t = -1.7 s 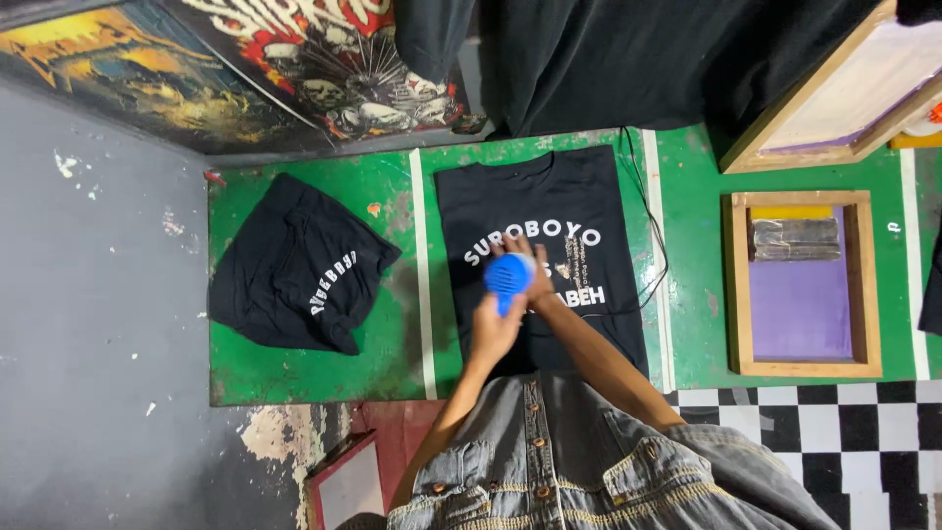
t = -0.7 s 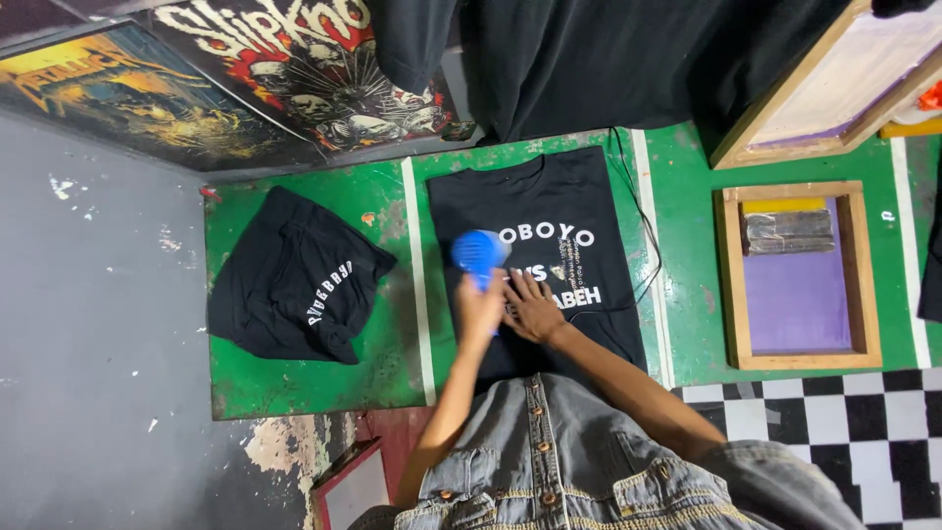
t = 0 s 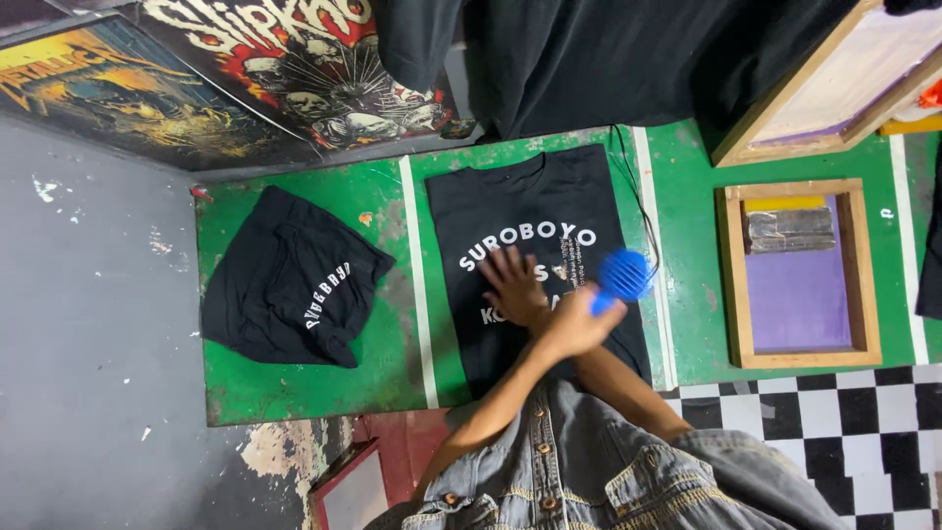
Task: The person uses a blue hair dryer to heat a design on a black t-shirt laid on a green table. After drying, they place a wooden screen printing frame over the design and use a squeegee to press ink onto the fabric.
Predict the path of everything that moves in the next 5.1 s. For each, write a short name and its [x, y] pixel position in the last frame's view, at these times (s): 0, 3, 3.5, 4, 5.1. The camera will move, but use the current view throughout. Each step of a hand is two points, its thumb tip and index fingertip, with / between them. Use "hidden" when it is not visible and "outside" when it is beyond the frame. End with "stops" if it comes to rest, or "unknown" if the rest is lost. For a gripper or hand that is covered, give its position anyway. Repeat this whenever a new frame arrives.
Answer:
blue hair dryer: [621, 278] [489, 267] [383, 301] [688, 309] [664, 303]
left hand: [617, 298]/[606, 307] [507, 287]/[495, 286] [410, 309]/[407, 311] [676, 341]/[663, 332] [652, 329]/[634, 332]
right hand: [484, 294]/[479, 264] [548, 282]/[550, 251] [565, 269]/[571, 240] [471, 301]/[466, 269] [475, 311]/[469, 277]

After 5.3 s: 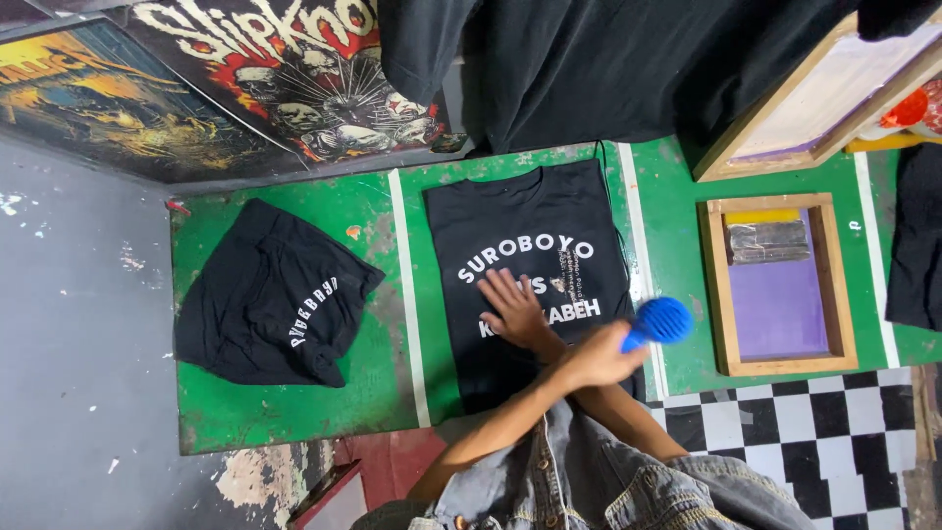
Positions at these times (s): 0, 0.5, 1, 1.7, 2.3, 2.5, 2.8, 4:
blue hair dryer: [661, 322] [326, 318] [592, 312] [359, 324] [640, 360] [684, 403] [465, 298] [587, 264]
left hand: [655, 357]/[640, 353] [358, 321]/[354, 326] [591, 341]/[582, 349] [388, 327]/[386, 331] [624, 390]/[614, 379] [651, 420]/[645, 399] [486, 325]/[483, 325] [601, 301]/[604, 302]
right hand: [479, 316]/[478, 282] [575, 288]/[590, 256] [468, 349]/[459, 315] [571, 307]/[596, 279] [465, 353]/[465, 319] [486, 341]/[491, 306] [582, 306]/[602, 274] [547, 280]/[529, 256]

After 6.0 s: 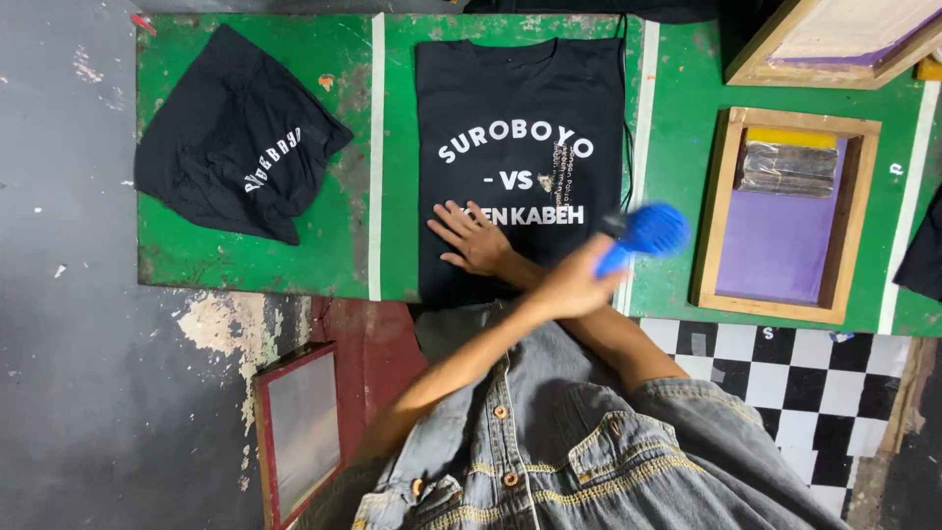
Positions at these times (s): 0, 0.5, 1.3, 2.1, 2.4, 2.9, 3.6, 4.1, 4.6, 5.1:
blue hair dryer: [649, 233] [432, 203] [678, 271] [366, 200] [646, 219] [442, 147] [637, 203] [437, 189] [440, 195] [596, 222]
left hand: [627, 277]/[614, 261] [451, 228]/[446, 230] [634, 301]/[639, 271] [398, 218]/[396, 217] [620, 258]/[613, 240] [464, 177]/[455, 175] [615, 243]/[608, 236] [453, 223]/[443, 220] [455, 223]/[456, 225] [576, 262]/[570, 249]
right hand: [441, 257]/[429, 222] [556, 234]/[569, 196] [441, 266]/[428, 228] [511, 208]/[526, 171] [439, 223]/[438, 185] [538, 186]/[554, 150] [451, 215]/[447, 178] [544, 214]/[553, 177] [503, 241]/[505, 214] [492, 261]/[486, 227]

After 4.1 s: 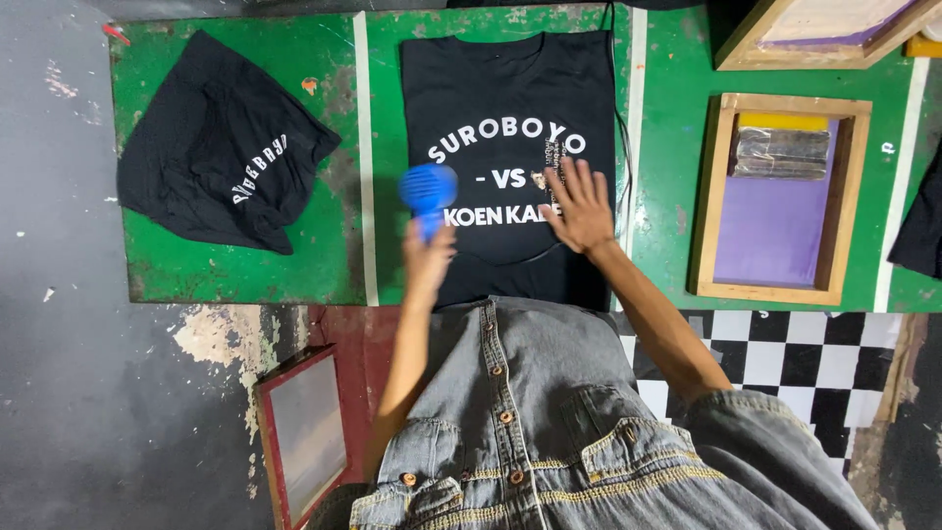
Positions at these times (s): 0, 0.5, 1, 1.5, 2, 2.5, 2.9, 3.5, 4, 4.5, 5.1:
blue hair dryer: [428, 193] [432, 199] [594, 219] [304, 266] [684, 260] [367, 193] [390, 202] [612, 186] [285, 224] [655, 211] [319, 254]
left hand: [448, 227]/[437, 224] [449, 228]/[450, 229] [575, 261]/[569, 247] [335, 267]/[330, 277] [645, 286]/[641, 264] [381, 210]/[397, 213] [418, 222]/[416, 228] [599, 225]/[595, 214] [322, 222]/[311, 233] [639, 257]/[630, 246] [348, 259]/[345, 266]
right hand: [539, 211]/[547, 173] [499, 241]/[500, 213] [489, 262]/[481, 228] [556, 245]/[573, 207] [431, 243]/[421, 203] [529, 177]/[534, 140] [530, 178]/[543, 141] [490, 184]/[496, 150] [570, 209]/[587, 172] [440, 270]/[425, 236] [572, 241]/[581, 202]

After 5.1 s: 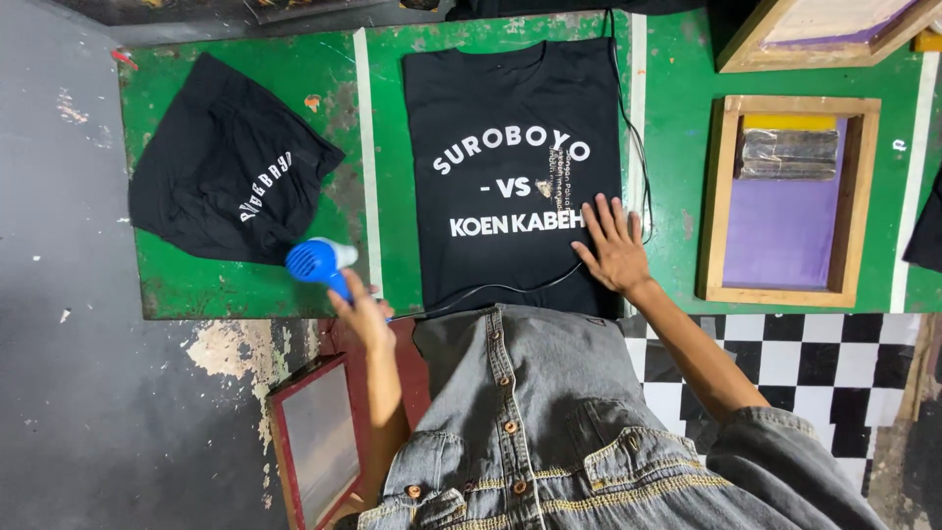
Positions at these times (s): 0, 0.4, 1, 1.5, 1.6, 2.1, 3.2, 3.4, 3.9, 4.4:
blue hair dryer: [319, 265] [445, 211] [526, 180] [312, 220] [376, 193] [642, 203] [659, 231] [640, 229] [313, 248] [630, 236]
left hand: [348, 269]/[346, 276] [467, 237]/[462, 241] [532, 226]/[520, 223] [341, 230]/[331, 243] [403, 216]/[404, 224] [623, 240]/[610, 234] [633, 274]/[626, 256] [629, 271]/[613, 251] [345, 260]/[345, 266] [616, 276]/[602, 258]
right hand: [571, 247]/[579, 207] [508, 252]/[509, 216] [483, 229]/[486, 184] [546, 175]/[566, 137] [515, 175]/[534, 135] [441, 210]/[442, 171] [441, 255]/[433, 218] [451, 261]/[442, 222] [560, 240]/[581, 203] [458, 280]/[444, 244]

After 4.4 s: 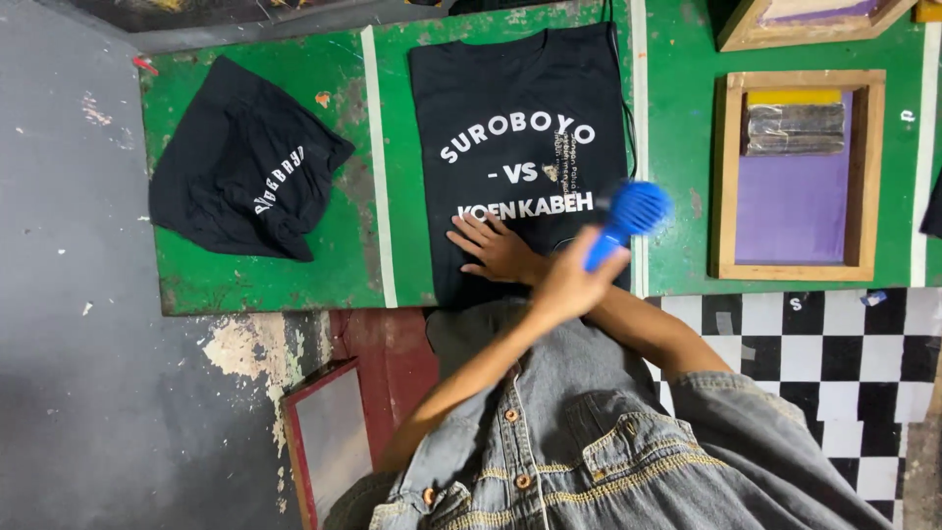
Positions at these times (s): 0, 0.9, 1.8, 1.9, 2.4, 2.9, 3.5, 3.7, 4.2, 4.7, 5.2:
blue hair dryer: [633, 212] [333, 236] [379, 186] [324, 211] [502, 146] [554, 149] [351, 206] [557, 161] [526, 169] [290, 287] [653, 232]
left hand: [620, 253]/[606, 237] [361, 247]/[357, 254] [407, 209]/[401, 217] [354, 221]/[354, 233] [517, 185]/[506, 188] [544, 181]/[531, 171] [382, 228]/[377, 233] [554, 207]/[537, 197] [526, 212]/[511, 199] [316, 284]/[318, 297] [632, 273]/[616, 257]
right hand: [464, 269]/[449, 233] [543, 228]/[556, 187] [564, 209]/[576, 168] [571, 203]/[588, 163] [490, 171]/[502, 128] [493, 177]/[494, 139] [550, 173]/[563, 136] [473, 199]/[471, 158] [489, 214]/[485, 177] [572, 203]/[588, 167] [463, 248]/[453, 208]

